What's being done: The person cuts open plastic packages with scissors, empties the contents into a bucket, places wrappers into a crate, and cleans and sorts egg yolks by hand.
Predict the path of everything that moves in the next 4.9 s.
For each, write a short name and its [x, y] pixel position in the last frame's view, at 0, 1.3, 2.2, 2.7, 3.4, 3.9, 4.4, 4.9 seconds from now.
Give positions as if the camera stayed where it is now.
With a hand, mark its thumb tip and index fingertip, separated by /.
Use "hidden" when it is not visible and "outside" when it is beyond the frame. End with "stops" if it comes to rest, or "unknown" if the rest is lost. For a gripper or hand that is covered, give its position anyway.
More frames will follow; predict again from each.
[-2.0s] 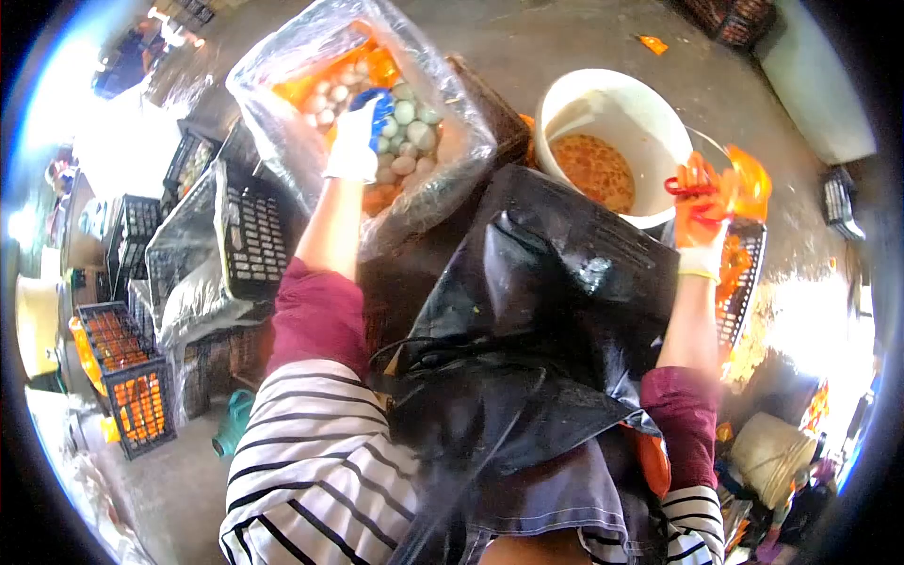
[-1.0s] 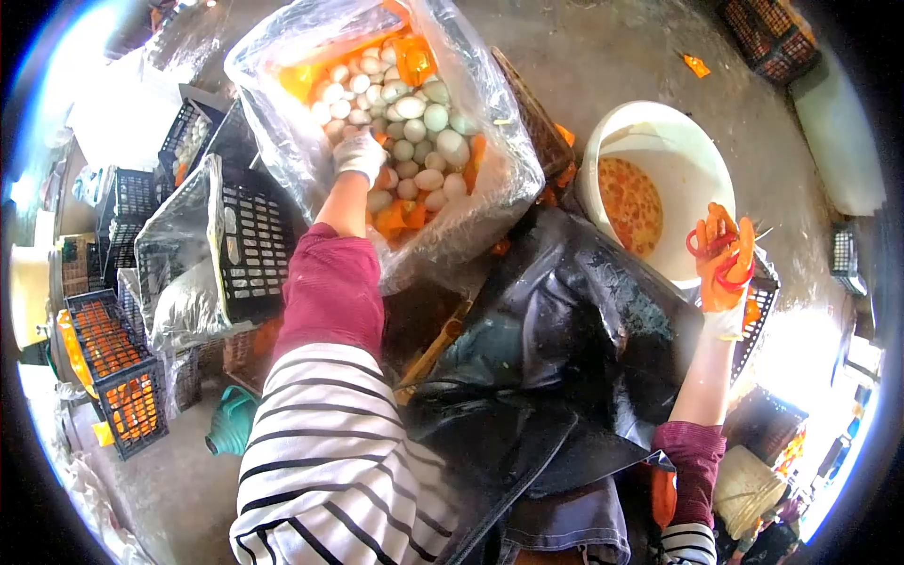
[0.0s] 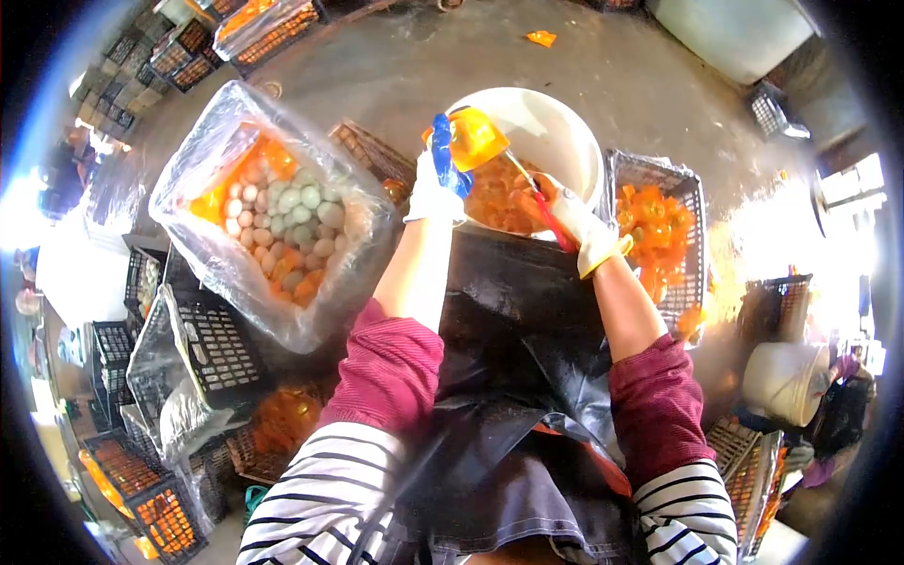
red-handled scissors: [537, 194] [531, 179] [531, 189] [549, 178] [585, 170] [563, 154] [585, 169] [547, 188]
orange plastic egg packet: [473, 137] [490, 138] [495, 137] [517, 117] hidden hidden hidden hidden
orange plastic egg packet: [278, 160] [278, 160] [278, 160] [278, 160] [278, 160] [285, 176] [293, 195] [463, 144]
left hand: [441, 117]/[456, 116] [477, 144]/[482, 139] [489, 135]/[485, 126] [473, 121]/[477, 115] [293, 170]/[260, 159] [316, 180]/[309, 175] [282, 194]/[287, 186] [453, 133]/[459, 139]
right hand: [525, 197]/[523, 187] [530, 189]/[529, 177] [532, 185]/[518, 188] [546, 170]/[541, 159] [595, 154]/[580, 131] [575, 136]/[557, 130] [583, 161]/[564, 155] [539, 185]/[531, 172]

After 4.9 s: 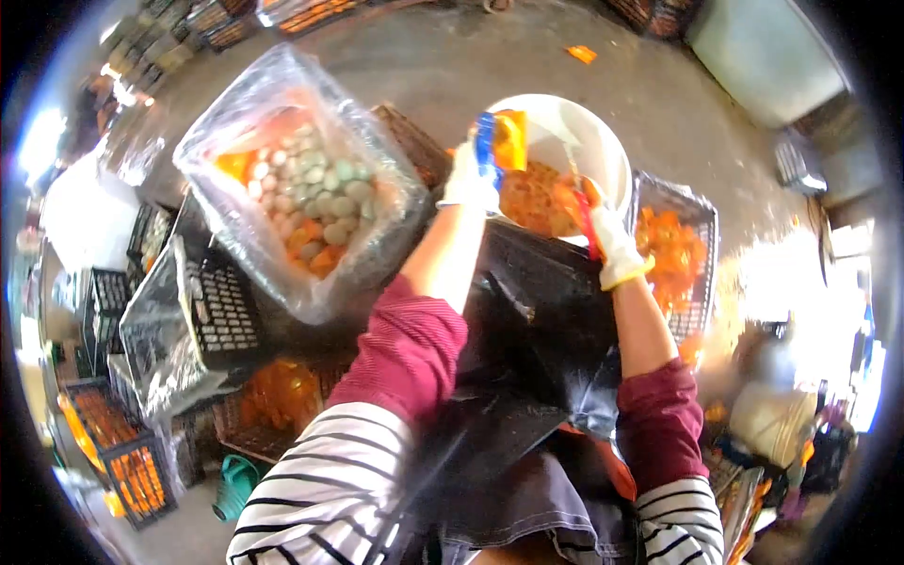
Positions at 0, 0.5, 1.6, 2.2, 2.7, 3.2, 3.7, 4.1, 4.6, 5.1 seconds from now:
red-handled scissors: [581, 195] [563, 195] [562, 193] [566, 193] [568, 194] [578, 194] [646, 207] [615, 192] [616, 191] [607, 189]
orange plastic egg packet: [507, 140] [530, 148] [545, 158] [544, 146] [553, 148] [549, 138] hidden hidden hidden hidden
left hand: [501, 128]/[503, 135] [519, 123]/[529, 116] [524, 177]/[516, 171] [536, 136]/[536, 127] [543, 138]/[534, 129] [550, 142]/[542, 131] [309, 223]/[302, 219] [390, 189]/[384, 174] [334, 200]/[326, 188] [412, 235]/[399, 205]
right hand: [574, 191]/[566, 177] [552, 204]/[557, 200] [559, 200]/[562, 187] [549, 191]/[542, 192] [557, 199]/[559, 194] [573, 184]/[572, 175] [677, 191]/[640, 172] [629, 177]/[599, 165] [614, 176]/[592, 173] [603, 172]/[583, 177]

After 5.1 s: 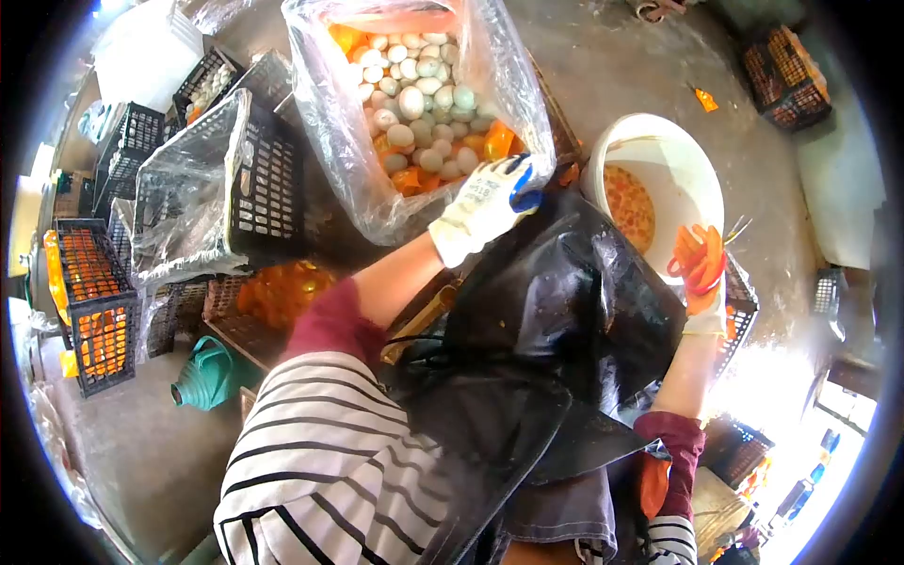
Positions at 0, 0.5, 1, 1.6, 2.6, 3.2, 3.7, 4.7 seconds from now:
plastic-lined crate of eggs: [421, 102] [418, 65] [415, 89] [416, 104] [407, 72] [408, 104] [424, 107] [421, 99]
left hand: [533, 202]/[533, 166] [415, 123]/[420, 109] [452, 210]/[458, 182] [466, 230]/[468, 192] [422, 179]/[425, 164] [443, 149]/[432, 118] [583, 191]/[582, 179] [699, 222]/[709, 181]

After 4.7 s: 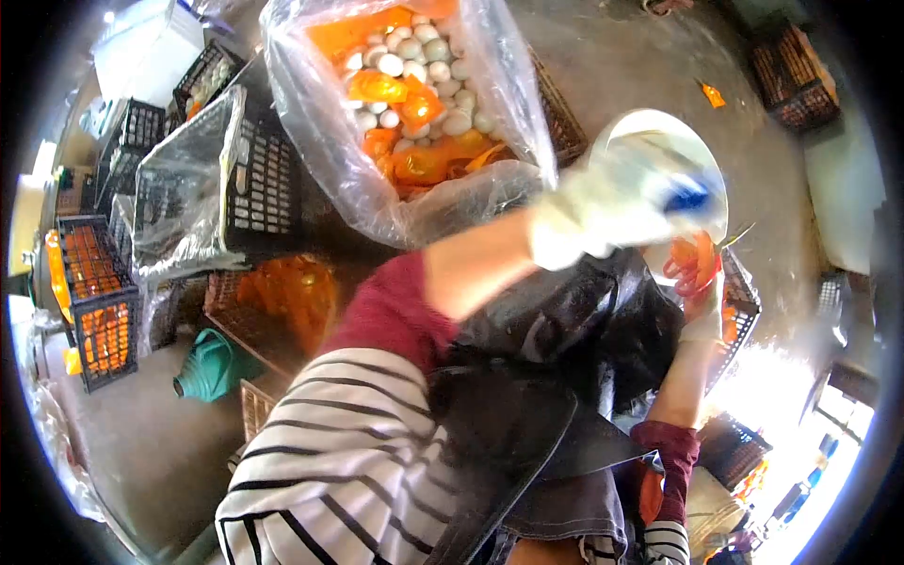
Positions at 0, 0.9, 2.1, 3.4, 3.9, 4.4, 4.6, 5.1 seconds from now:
red-handled scissors: [710, 254] [705, 245] [711, 248] [669, 234] [660, 216] [661, 230] [665, 236] [653, 230]
orange plastic egg packet: [463, 147] [463, 147] hidden [656, 138] [636, 147] [641, 166] [637, 164] [634, 166]
left hand: [698, 231]/[711, 188] [608, 171]/[611, 161] [487, 157]/[480, 141] [657, 120]/[663, 120] [639, 142]/[641, 145] [653, 168]/[651, 171] [643, 164]/[641, 164] [641, 156]/[645, 157]
right hand: [705, 243]/[691, 235] [706, 240]/[688, 229] [716, 235]/[704, 219] [657, 235]/[656, 224] [654, 204]/[644, 197] [652, 230]/[650, 220] [657, 239]/[656, 228] [647, 233]/[646, 218]

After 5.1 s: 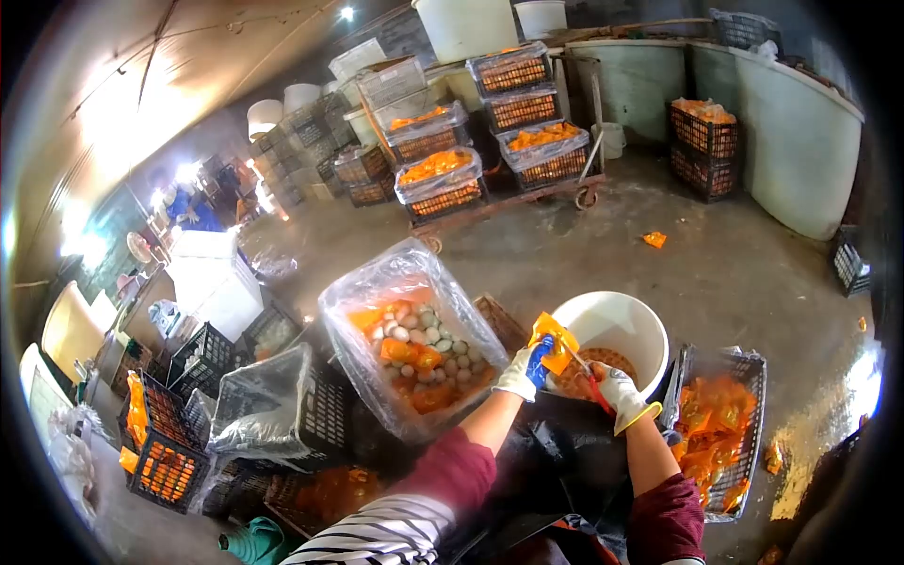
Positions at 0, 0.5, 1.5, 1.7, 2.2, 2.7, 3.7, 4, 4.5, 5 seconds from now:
red-handled scissors: [589, 376] [587, 374] [590, 377] [579, 374] [580, 371] [581, 368] [607, 361] [619, 349] [621, 364] [609, 368]
orange plastic egg packet: [555, 343] [554, 342] [520, 332] [534, 330] [551, 335] [557, 335] [600, 314] [612, 305] [608, 322] [594, 329]
left hand: [547, 334]/[557, 333] [547, 339]/[554, 338] [516, 327]/[521, 324] [534, 331]/[532, 327] [546, 334]/[550, 332] [555, 343]/[561, 347] [553, 362]/[549, 357] [552, 355]/[558, 345] [599, 349]/[599, 337] [580, 345]/[582, 336]
right hand: [581, 380]/[583, 372] [581, 381]/[582, 372] [577, 381]/[584, 371] [565, 379]/[566, 370] [569, 375]/[574, 374] [573, 373]/[579, 369] [593, 344]/[592, 345] [608, 339]/[599, 340] [628, 344]/[621, 338] [604, 364]/[606, 361]

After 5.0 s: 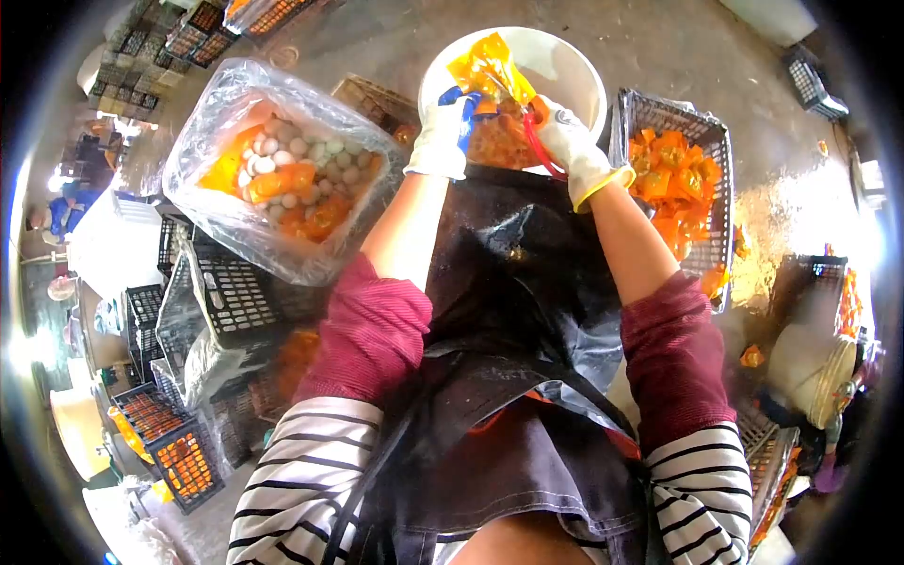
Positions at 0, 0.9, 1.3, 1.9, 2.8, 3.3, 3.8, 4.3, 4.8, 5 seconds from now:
red-handled scissors: [527, 119] [515, 123] [515, 127] [576, 105] [543, 93] [535, 116] [517, 126] stops
orange plastic egg packet: [490, 71] [477, 83] [479, 85] [544, 25] hidden hidden hidden hidden hidden hidden
orange plastic egg packet: [282, 181] [282, 181] [282, 181] [282, 181] [294, 167] [383, 69] [427, 62] [463, 61] [476, 69] [474, 68]
left hand: [475, 94]/[475, 83] [437, 90]/[444, 82] [469, 93]/[466, 86] [362, 139]/[364, 117] [300, 159]/[303, 147] [367, 69]/[390, 67] [436, 63]/[430, 57] [458, 75]/[461, 67] [472, 93]/[473, 83] [475, 92]/[474, 78]
right hand: [517, 114]/[519, 111] [503, 130]/[504, 121] [504, 134]/[511, 127] [554, 91]/[546, 87] [544, 64]/[519, 72] [522, 101]/[516, 100] [497, 138]/[500, 123] [503, 128]/[507, 120] stops

